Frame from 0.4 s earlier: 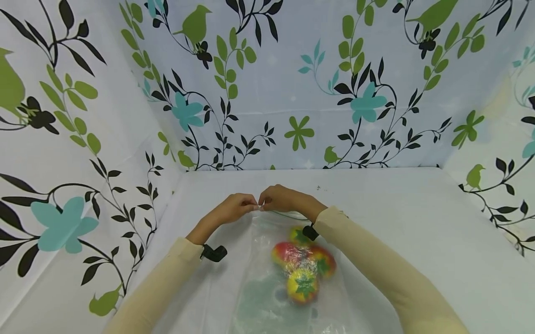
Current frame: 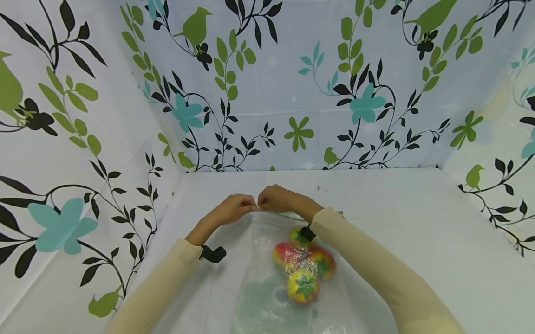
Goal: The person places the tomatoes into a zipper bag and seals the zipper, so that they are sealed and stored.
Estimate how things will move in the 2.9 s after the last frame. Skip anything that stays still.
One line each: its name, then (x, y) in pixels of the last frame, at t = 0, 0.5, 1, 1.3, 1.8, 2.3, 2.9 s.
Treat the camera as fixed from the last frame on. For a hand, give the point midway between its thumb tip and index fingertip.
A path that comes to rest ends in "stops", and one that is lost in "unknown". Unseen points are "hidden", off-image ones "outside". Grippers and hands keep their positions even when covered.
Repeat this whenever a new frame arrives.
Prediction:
right hand: (255, 209) (259, 208) (270, 208) (279, 209) (296, 210) (311, 208) (327, 206)

